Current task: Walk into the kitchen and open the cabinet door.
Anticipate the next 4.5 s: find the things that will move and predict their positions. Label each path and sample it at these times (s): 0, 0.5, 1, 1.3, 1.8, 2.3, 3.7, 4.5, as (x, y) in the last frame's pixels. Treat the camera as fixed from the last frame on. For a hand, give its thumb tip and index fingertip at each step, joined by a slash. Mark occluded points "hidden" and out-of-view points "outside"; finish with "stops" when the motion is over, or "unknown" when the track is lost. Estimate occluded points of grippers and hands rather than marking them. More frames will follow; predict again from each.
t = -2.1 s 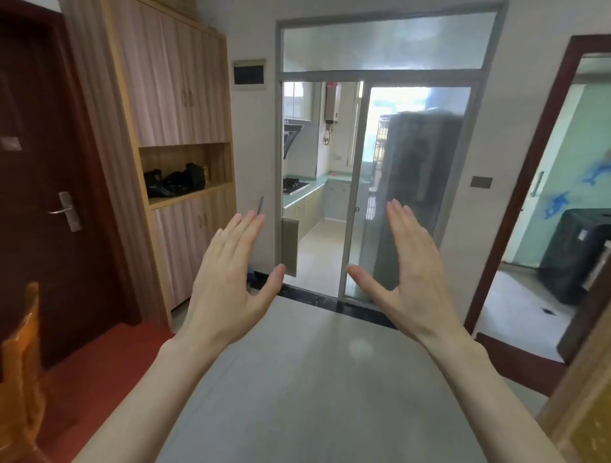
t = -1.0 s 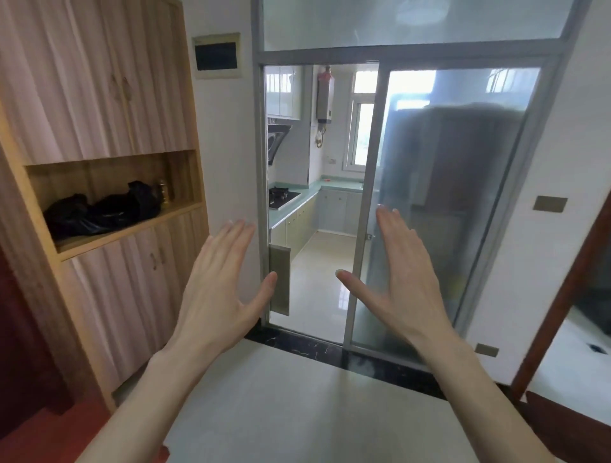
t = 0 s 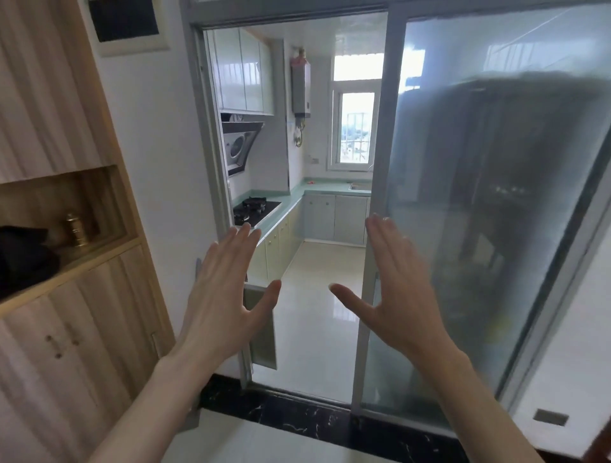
left hand: (278, 278)/(255, 225) (284, 221)/(270, 190) (275, 188)/(266, 168) (279, 183)/(272, 167) (293, 174)/(288, 163) (299, 170)/(293, 161) (276, 174)/(267, 169) (277, 201)/(267, 199)
right hand: (330, 285)/(368, 219) (317, 219)/(338, 186) (295, 186)/(313, 163) (296, 180)/(314, 159) (307, 172)/(320, 158) (312, 167)/(323, 155) (285, 173)/(282, 163) (280, 197)/(273, 190)

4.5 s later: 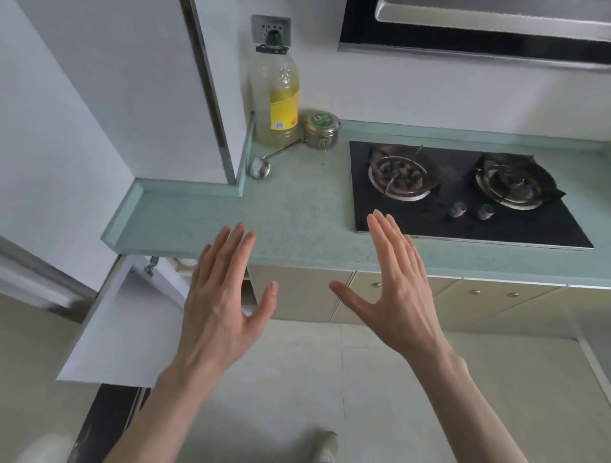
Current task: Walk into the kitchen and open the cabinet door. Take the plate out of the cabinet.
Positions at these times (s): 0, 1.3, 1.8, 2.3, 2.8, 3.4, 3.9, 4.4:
pale green cabinet door: (301, 294) (301, 294) (313, 268) (312, 274) (318, 285) (342, 297) (346, 318) (346, 318)
left hand: (270, 278)/(247, 232) (264, 291)/(253, 273) (266, 278)/(250, 263) (260, 293)/(244, 274) (250, 310)/(248, 302) (249, 327)/(250, 306) (272, 319)/(272, 295) (265, 313)/(263, 287)
right hand: (335, 277)/(375, 217) (281, 302)/(291, 276) (284, 292)/(293, 269) (273, 299)/(278, 280) (261, 301)/(262, 291) (282, 328)/(290, 338) (281, 351)/(287, 335) (277, 328)/(282, 305)

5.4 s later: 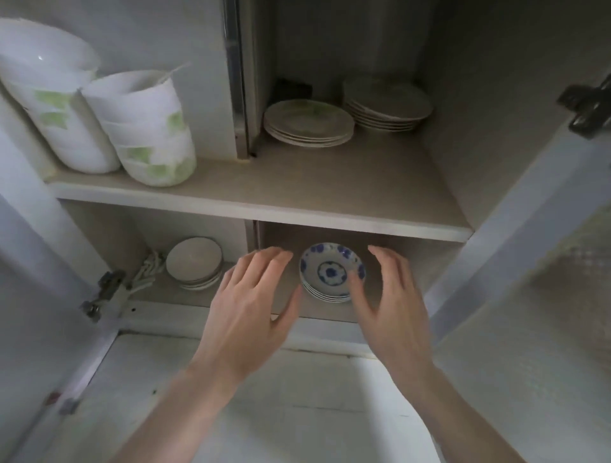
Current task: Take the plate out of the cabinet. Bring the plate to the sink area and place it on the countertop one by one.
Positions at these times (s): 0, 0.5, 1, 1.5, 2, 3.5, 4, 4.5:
blue and white floral plate: (332, 271) (332, 271) (332, 273) (329, 276) (313, 304) hidden hidden hidden
left hand: (296, 286)/(287, 257) (297, 274)/(285, 260) (303, 272)/(291, 273) (305, 284)/(299, 281) (279, 283)/(295, 290) unknown
right hand: (354, 274)/(371, 249) (372, 279)/(387, 275) (359, 279)/(358, 278) (360, 281)/(355, 281) (350, 299)/(345, 296) unknown

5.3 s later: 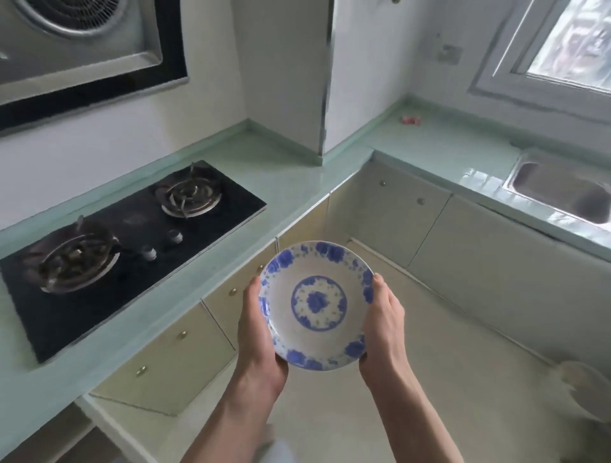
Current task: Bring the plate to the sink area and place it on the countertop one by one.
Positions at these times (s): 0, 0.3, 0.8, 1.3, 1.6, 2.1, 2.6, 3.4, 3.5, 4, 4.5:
blue and white floral plate: (318, 305) (367, 245) (408, 163) (451, 145) (483, 129) (498, 117) (485, 107) (457, 131) (451, 130) (429, 130) (424, 133)
left hand: (260, 274)/(290, 267) (326, 208)/(351, 212) (378, 131)/(398, 140) (427, 117)/(442, 129) (460, 106)/(478, 114) (477, 96)/(489, 105) (471, 86)/(472, 101) (442, 118)/(445, 126) (435, 120)/(440, 127) (417, 121)/(415, 125) (410, 128)/(404, 130)
right hand: (373, 277)/(346, 280) (418, 235)/(395, 230) (455, 162)/(434, 156) (495, 143)/(476, 140) (523, 127)/(507, 124) (533, 115)/(517, 115) (514, 106)/(503, 105) (479, 129)/(470, 132) (473, 127)/(464, 130) (443, 129)/(446, 128) (440, 131)/(443, 131)

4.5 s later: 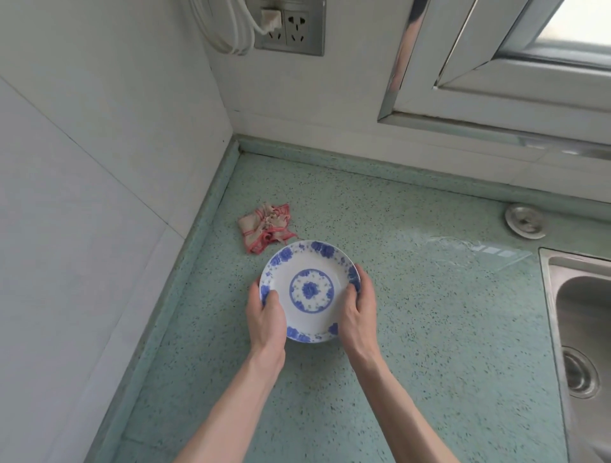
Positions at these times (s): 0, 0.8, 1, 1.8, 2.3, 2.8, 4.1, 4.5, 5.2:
blue and white floral plate: (310, 291) (316, 291) (343, 293) (441, 332) (418, 318) stops
blue and white floral plate: hidden hidden (294, 280) (294, 280) (294, 280) (294, 280) (314, 289) (367, 289) (524, 348)
left hand: (270, 291)/(258, 278) (267, 284)/(263, 294) (292, 285)/(287, 300) (396, 321)/(391, 340) (374, 326)/(378, 334) (375, 323)/(368, 334) (270, 290)/(259, 309) (326, 290)/(315, 313) (500, 346)/(494, 365)
right hand: (352, 284)/(356, 263) (360, 287)/(372, 311) (392, 295)/(405, 324) (490, 333)/(506, 365) (465, 318)/(475, 345) (456, 317)/(471, 346) (365, 299)/(371, 317) (433, 311)/(443, 337) outside

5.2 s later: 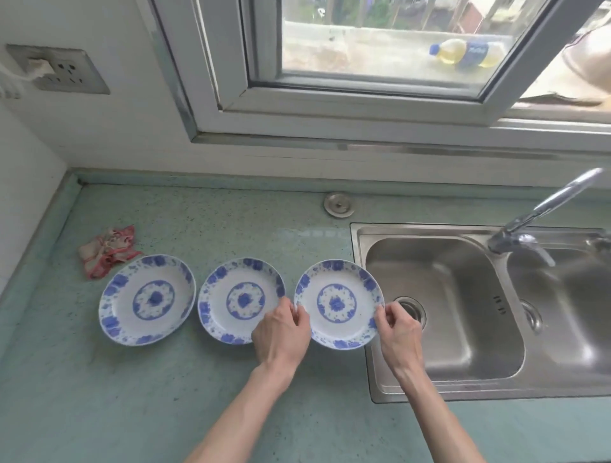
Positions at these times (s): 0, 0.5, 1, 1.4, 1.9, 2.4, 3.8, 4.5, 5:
blue and white floral plate: (149, 300) (149, 300) (149, 300) (149, 300) (149, 300) (156, 300) (48, 303) (58, 305) (57, 305)
left hand: (297, 304)/(293, 321) (288, 310)/(286, 319) (293, 306)/(286, 314) (227, 293)/(227, 315) (99, 309)/(86, 319) (108, 311)/(103, 327) outside (1, 338)/outside outside
right hand: (380, 307)/(381, 325) (367, 308)/(370, 324) (369, 297)/(370, 318) (293, 266)/(298, 268) (190, 281)/(201, 290) (191, 281)/(200, 291) (92, 271)/(98, 277) (101, 269)/(104, 275) (103, 271)/(106, 278)

